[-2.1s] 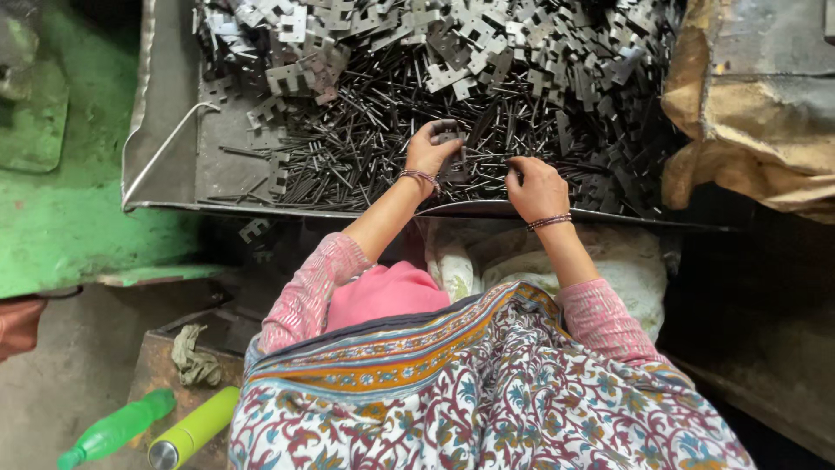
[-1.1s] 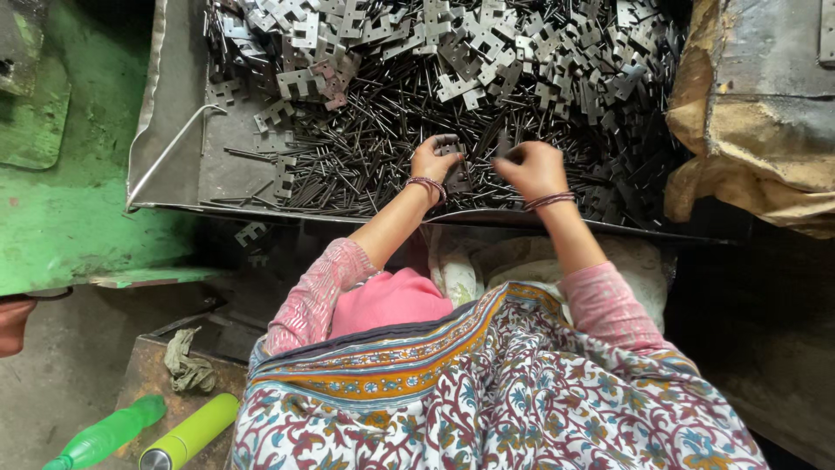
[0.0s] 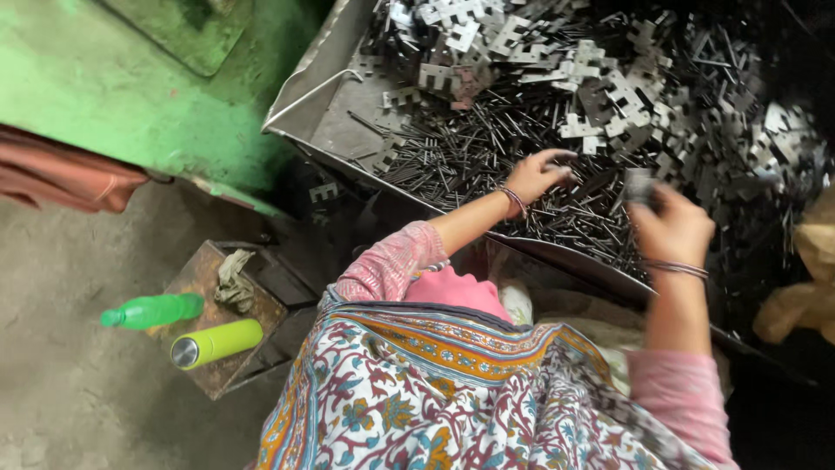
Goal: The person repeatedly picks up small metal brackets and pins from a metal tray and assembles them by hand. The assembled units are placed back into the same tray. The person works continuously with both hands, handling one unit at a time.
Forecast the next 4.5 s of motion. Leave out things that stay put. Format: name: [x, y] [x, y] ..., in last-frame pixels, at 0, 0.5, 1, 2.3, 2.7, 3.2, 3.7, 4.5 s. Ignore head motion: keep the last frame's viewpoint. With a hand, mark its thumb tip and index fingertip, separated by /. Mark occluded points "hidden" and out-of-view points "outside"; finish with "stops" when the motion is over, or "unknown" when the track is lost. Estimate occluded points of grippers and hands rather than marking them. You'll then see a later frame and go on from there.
notched steel hinge plate: hidden hidden [418, 78] [611, 225] [603, 196] [575, 194] [580, 195] [590, 196]
left hand: [562, 171]/[569, 156] [428, 146]/[420, 145] [433, 110]/[433, 108] [591, 225]/[598, 222] [600, 202]/[597, 197] [588, 200]/[567, 197] [587, 198]/[586, 198] [592, 207]/[594, 200]

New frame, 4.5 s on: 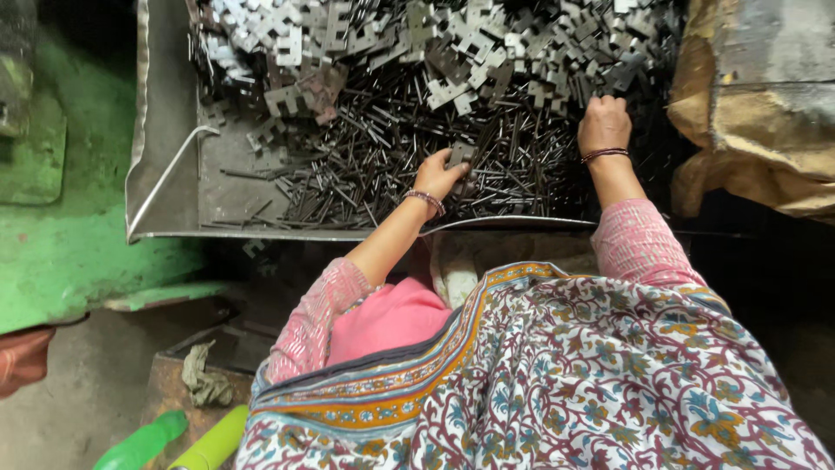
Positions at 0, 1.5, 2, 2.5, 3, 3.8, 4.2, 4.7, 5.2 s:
notched steel hinge plate: [461, 157] [463, 155] [686, 21] hidden hidden hidden hidden hidden hidden
notched steel hinge plate: [604, 94] [469, 163] [687, 29] hidden hidden hidden hidden hidden hidden
shiny notched hinge plate: hidden hidden hidden hidden hidden [289, 96] [360, 143] [430, 169] hidden
left hand: [466, 167]/[467, 158] [467, 161]/[470, 152] [471, 148]/[483, 152] [475, 160]/[483, 162] [429, 158]/[436, 151] [298, 114]/[261, 94] [357, 131]/[346, 109] [411, 172]/[421, 162] [459, 158]/[466, 155]
right hand: [587, 114]/[594, 109] [464, 184]/[477, 148] [684, 51]/[677, 38] [821, 32]/[812, 18] [519, 184]/[520, 170] stops

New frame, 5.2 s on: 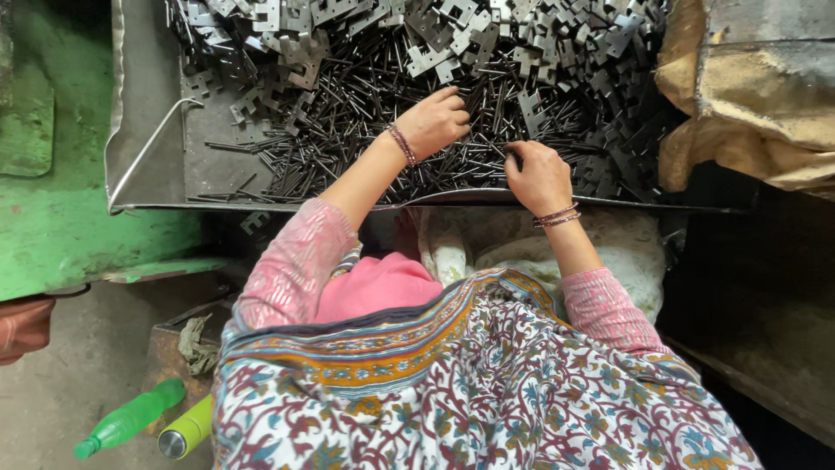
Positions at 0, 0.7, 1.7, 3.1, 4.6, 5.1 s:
shiny notched hinge plate: hidden hidden [433, 138] [438, 145] [451, 121] hidden
rusty notched hinge plate: [531, 111] [531, 111] [531, 111] [480, 128] [459, 130] hidden
left hand: [451, 133]/[458, 131] [459, 134]/[460, 131] [449, 137]/[446, 132] [441, 131]/[446, 130] [440, 123]/[452, 117] [437, 113]/[454, 119]
right hand: [509, 156]/[508, 149] [510, 155]/[509, 151] [515, 151]/[514, 142] [496, 133]/[488, 127] [457, 136]/[459, 116] unknown

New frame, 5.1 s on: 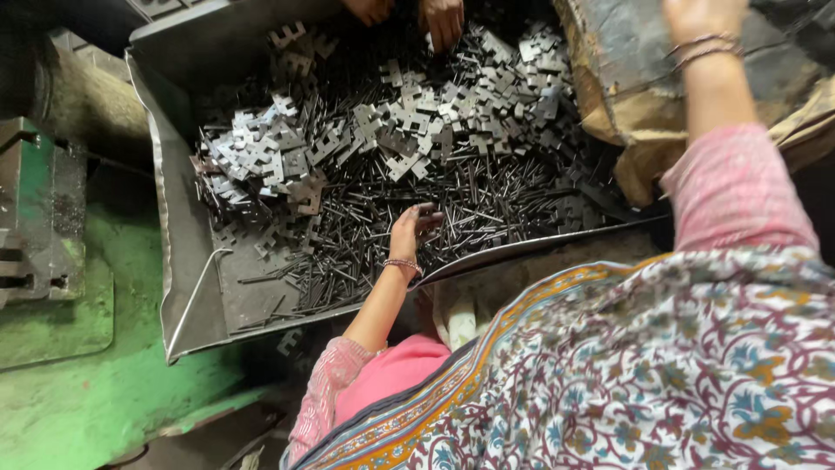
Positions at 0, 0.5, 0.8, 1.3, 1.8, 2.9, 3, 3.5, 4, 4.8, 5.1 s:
notched steel hinge plate: hidden hidden hidden hidden [321, 211] [422, 220] [422, 218] [416, 219] [419, 214] [416, 211] [427, 211]
shiny notched hinge plate: [420, 167] [420, 167] [420, 167] [420, 167] [420, 167] [420, 167] [420, 167] [428, 171] [426, 207] [427, 210] [439, 209]
left hand: [413, 207]/[430, 207] [429, 216]/[436, 209] [375, 221]/[375, 216] [300, 209]/[297, 193] [322, 219]/[315, 212] [418, 219]/[421, 212] [416, 218]/[419, 211] [412, 218]/[414, 211] [411, 215]/[418, 206] stops

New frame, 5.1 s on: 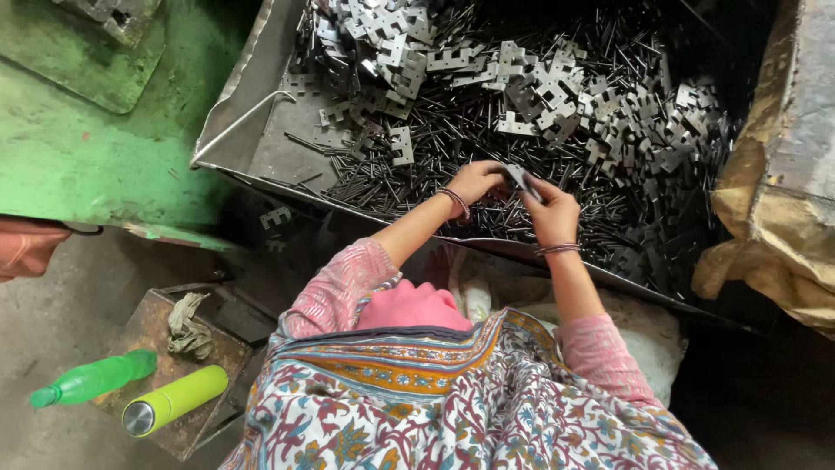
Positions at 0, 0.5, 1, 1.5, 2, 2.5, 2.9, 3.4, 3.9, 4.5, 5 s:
notched steel hinge plate: [518, 179] outside hidden hidden hidden hidden hidden hidden hidden hidden hidden
shiny notched hinge plate: [524, 184] outside hidden hidden hidden hidden hidden hidden hidden hidden hidden
notched steel hinge plate: [402, 145] [400, 123] [453, 134] [465, 158] [475, 180] [471, 168] [460, 157] [478, 158] [498, 159] [495, 188] [506, 185]
notched steel hinge plate: hidden hidden hidden hidden hidden hidden hidden hidden hidden [601, 150] [590, 175]
left hand: [506, 175]/[514, 172] [412, 148]/[410, 129] [443, 139]/[450, 129] [464, 193]/[466, 188] [469, 197]/[473, 180] [472, 172]/[470, 162] [455, 162]/[451, 157] [462, 187]/[460, 182] [497, 170]/[491, 165] [502, 188]/[504, 188] [515, 187]/[511, 183]
right hand: [526, 192]/[532, 172] outside [821, 182]/[819, 153] [580, 230]/[583, 212] [579, 229]/[581, 215] [577, 231]/[577, 218] [577, 229]/[578, 217] [577, 229]/[578, 217] [579, 228]/[578, 217] [615, 153]/[621, 133] [589, 187]/[597, 169]

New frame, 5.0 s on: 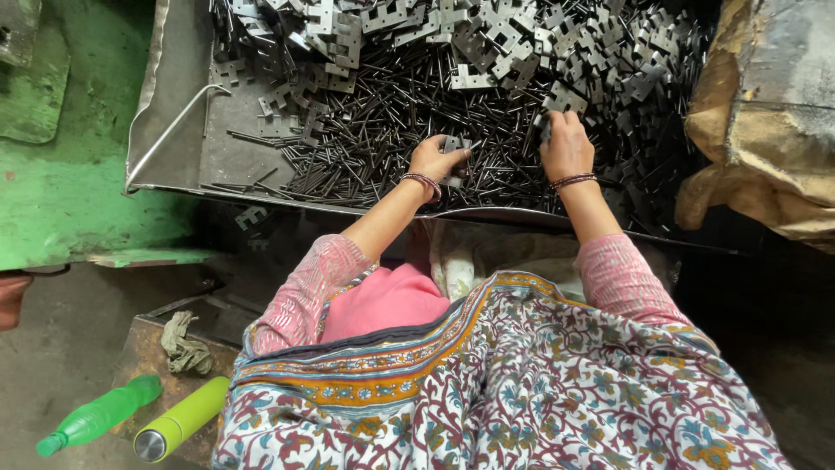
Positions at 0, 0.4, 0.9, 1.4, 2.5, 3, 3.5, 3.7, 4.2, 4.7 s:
notched steel hinge plate: [544, 125] [529, 125] [523, 131] [526, 137] [522, 146] [521, 148] [517, 151] [516, 154] [476, 148] [463, 138]
left hand: [466, 154]/[462, 150] [464, 156]/[465, 142] [466, 154]/[467, 139] [457, 151]/[461, 143] [460, 155]/[448, 149] [458, 154]/[452, 144] [457, 153]/[452, 142] [455, 152]/[452, 141] [449, 146]/[458, 136] [452, 144]/[462, 135]
right hand: [545, 139]/[550, 118] [530, 153]/[530, 137] [493, 160]/[492, 148] [517, 140]/[518, 126] [543, 157]/[523, 125] [538, 158]/[532, 127] [538, 159]/[524, 141] [537, 162]/[527, 152] [473, 166]/[485, 157] [456, 151]/[470, 151]

